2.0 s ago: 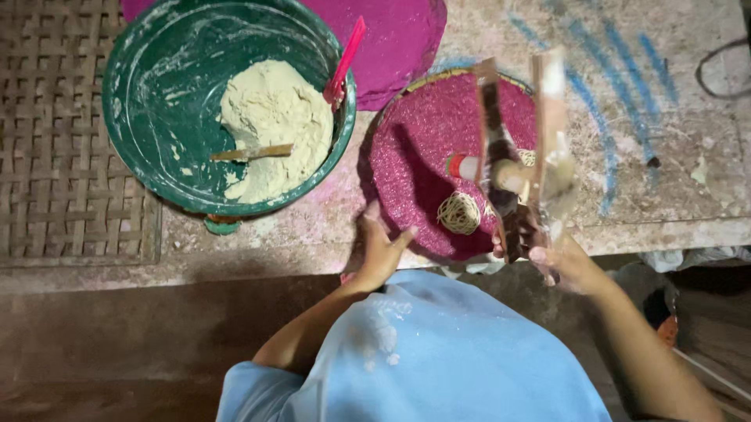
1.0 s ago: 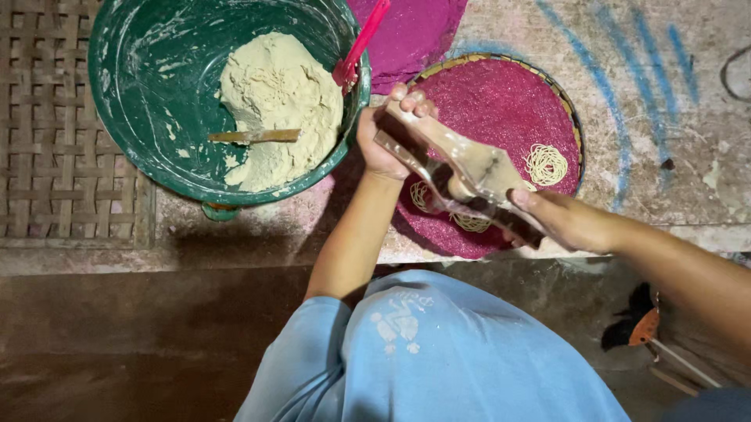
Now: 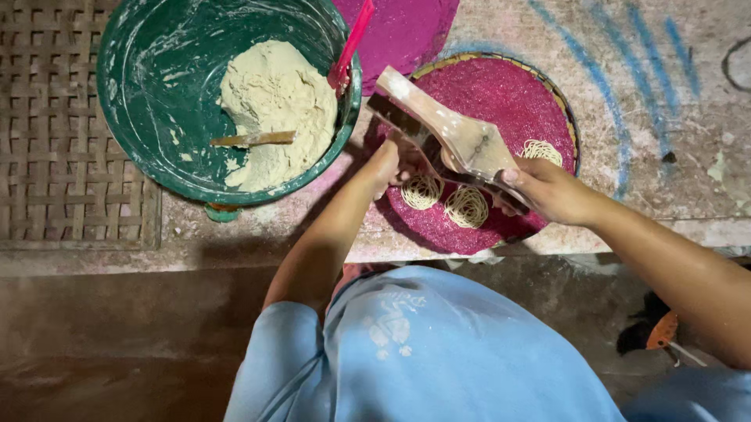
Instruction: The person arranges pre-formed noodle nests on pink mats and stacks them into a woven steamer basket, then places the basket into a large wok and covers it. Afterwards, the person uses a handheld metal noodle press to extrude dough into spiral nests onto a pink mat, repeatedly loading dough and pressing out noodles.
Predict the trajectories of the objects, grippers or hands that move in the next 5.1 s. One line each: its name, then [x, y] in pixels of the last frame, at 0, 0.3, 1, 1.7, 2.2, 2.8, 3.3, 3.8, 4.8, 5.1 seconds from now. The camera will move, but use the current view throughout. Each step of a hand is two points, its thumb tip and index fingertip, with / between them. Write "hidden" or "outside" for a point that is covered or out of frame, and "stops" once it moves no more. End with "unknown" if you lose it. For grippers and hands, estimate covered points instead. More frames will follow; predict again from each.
handheld noodle press: [458, 150] [467, 135] [484, 155] [447, 160] [446, 147] [452, 128] [485, 165] [499, 150] [504, 122] [533, 108]
left hand: [396, 130]/[419, 140] [395, 182]/[403, 149] [406, 180]/[367, 139] [349, 100]/[366, 108] [353, 91]/[369, 97] [403, 149]/[411, 129] [393, 82]/[430, 88] [414, 74]/[431, 98] [454, 119]/[471, 129] [447, 157]/[463, 121]
right hand: [506, 172]/[498, 191] [510, 164]/[495, 180] [536, 183]/[507, 216] [491, 169]/[504, 202] [494, 161]/[510, 195] [491, 150]/[494, 173] [545, 173]/[524, 215] [543, 166]/[548, 199] [549, 146]/[546, 152] [569, 136]/[559, 158]

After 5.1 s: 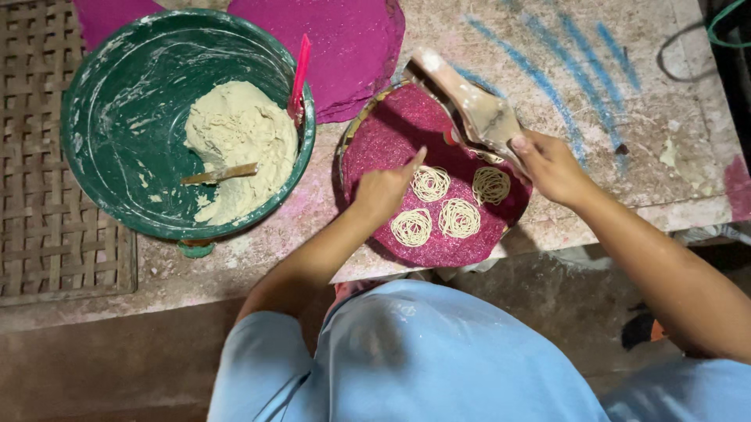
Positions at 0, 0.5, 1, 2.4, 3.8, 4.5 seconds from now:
handheld noodle press: [479, 117] [480, 123] [471, 106] [529, 97] [366, 307] [173, 185]
left hand: [408, 171]/[418, 136] [389, 57]/[412, 79] [380, 45]/[403, 70] [400, 169]/[417, 149] [379, 269]/[374, 265] [155, 214]/[200, 200]
right hand: [514, 139]/[511, 161] [522, 130]/[527, 159] [508, 113]/[514, 138] [566, 139]/[536, 161] [440, 308]/[416, 235] [231, 81]/[192, 77]

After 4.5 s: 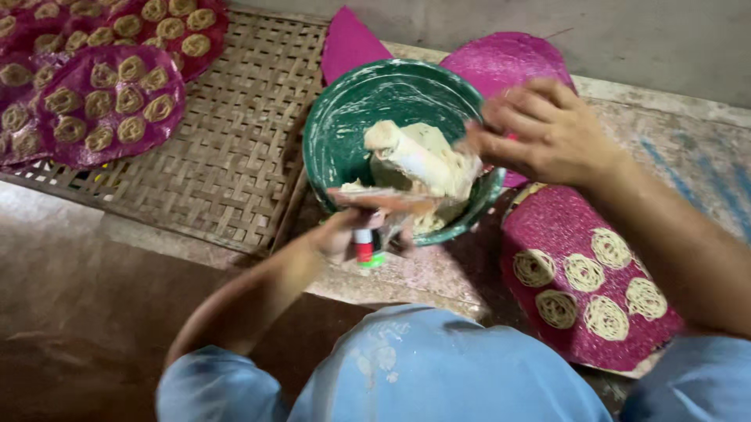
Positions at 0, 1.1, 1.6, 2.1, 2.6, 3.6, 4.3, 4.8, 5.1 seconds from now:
handheld noodle press: [385, 197] [338, 169] [327, 150] [380, 167] [368, 139] [387, 181] [348, 145] [316, 115] [483, 191]
flat wooden spatula: hidden [398, 134] [414, 208] [414, 179] [413, 144] hidden [402, 156] [402, 174] [390, 194]
left hand: [363, 215]/[395, 217] [359, 176]/[347, 165] [349, 159]/[341, 142] [414, 186]/[409, 137] [389, 150]/[370, 104] [403, 201]/[397, 148] [367, 149]/[366, 125] [338, 136]/[329, 120] [450, 243]/[464, 234]
right hand: [495, 140]/[477, 129] [433, 201]/[429, 198] [452, 208]/[438, 201] [442, 176]/[437, 172] [427, 173]/[414, 138] [429, 193]/[419, 181] [452, 174]/[443, 154] [435, 202]/[423, 184] [549, 157]/[494, 114]

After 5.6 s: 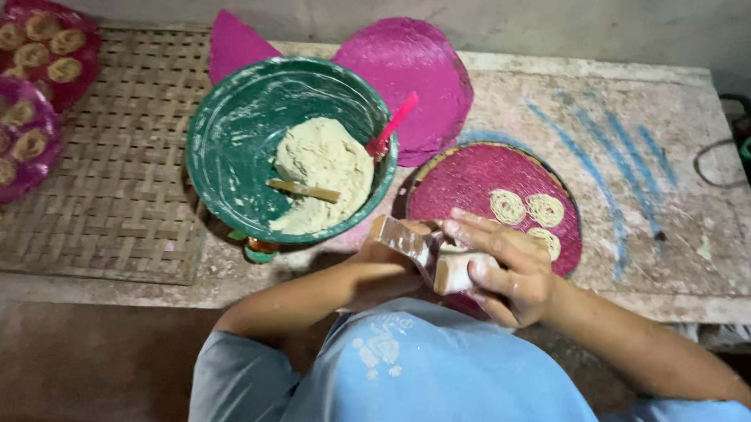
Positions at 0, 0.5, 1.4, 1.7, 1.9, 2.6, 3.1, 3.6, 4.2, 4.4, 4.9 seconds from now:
handheld noodle press: [437, 258] [547, 224] [572, 240] [589, 245] [611, 262] [529, 247] [504, 232] [505, 222] [502, 204] [517, 201] [510, 190]
woven steamer basket lined with pink mat: [493, 223] [493, 223] [482, 216] [502, 204] [489, 219] [510, 219] stops
left hand: [438, 265]/[448, 244] [473, 210]/[489, 167] [425, 256]/[412, 238] [443, 237]/[431, 219] [433, 251]/[422, 233] [462, 181]/[490, 152] [427, 165]/[441, 163] [431, 160]/[445, 158] [453, 221]/[462, 209] [443, 242]/[455, 219] [439, 127]/[457, 131]
right hand: [469, 284]/[469, 255] [564, 309]/[557, 269] [570, 315]/[550, 269] [583, 323]/[555, 276] [597, 339]/[576, 280] [581, 272]/[543, 307] [546, 248]/[536, 287] [544, 243]/[541, 274] [536, 231]/[531, 249] [555, 233]/[539, 251] [550, 206]/[547, 237]

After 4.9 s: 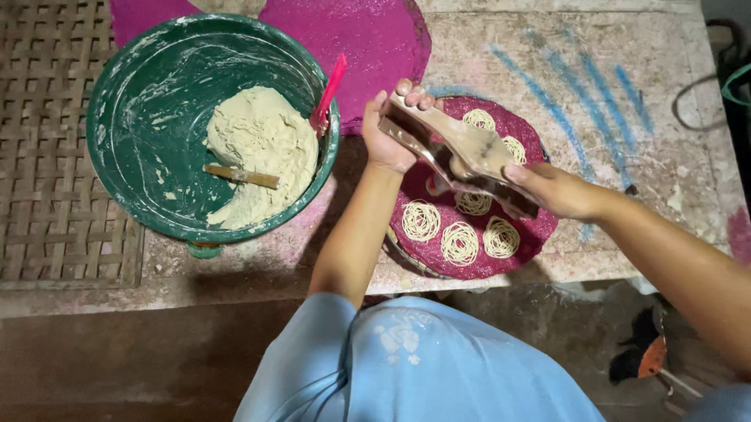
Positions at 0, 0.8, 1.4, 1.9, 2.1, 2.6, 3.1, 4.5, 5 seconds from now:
handheld noodle press: [465, 156] [459, 140] [455, 128] [501, 132] [499, 156] [443, 187] [430, 163] [445, 151] [428, 133]
left hand: [378, 90]/[399, 93] [377, 85]/[392, 88] [412, 136]/[424, 133] [376, 159]/[370, 129] [384, 204]/[373, 174] [336, 120]/[375, 132] [340, 112]/[363, 126] [373, 112]/[400, 92] [358, 73]/[372, 93]
right hand: [509, 170]/[509, 201] [497, 152]/[507, 187] [490, 148]/[488, 166] [545, 158]/[514, 186] [548, 185]/[513, 212] [486, 194]/[483, 231] [466, 175]/[476, 193] [492, 159]/[490, 194] [463, 139]/[470, 152]

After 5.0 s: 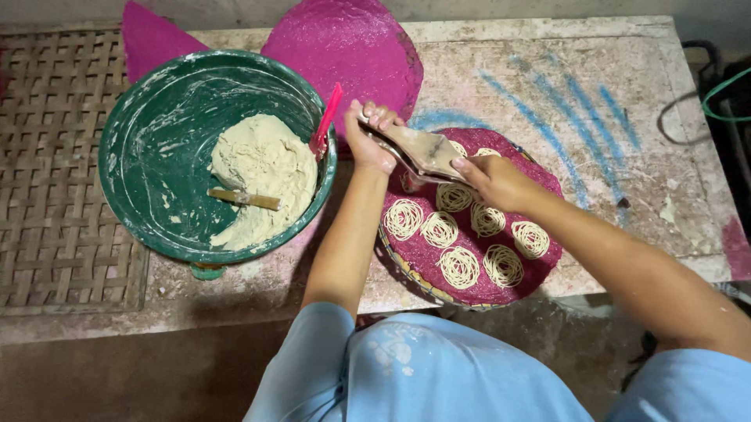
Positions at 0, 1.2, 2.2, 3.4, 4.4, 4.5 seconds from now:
handheld noodle press: [422, 155] [445, 126] [377, 39] [249, 261] [211, 283] [209, 274]
left hand: [354, 101]/[367, 119] [399, 128]/[412, 139] [245, 253]/[223, 220] [262, 239]/[245, 218] [223, 255]/[210, 239] [224, 250]/[213, 234]
right hand: [456, 159]/[464, 172] [481, 141]/[485, 162] [386, 100]/[384, 104] [427, 72]/[443, 40] [395, 70]/[401, 75] [400, 63]/[400, 61]

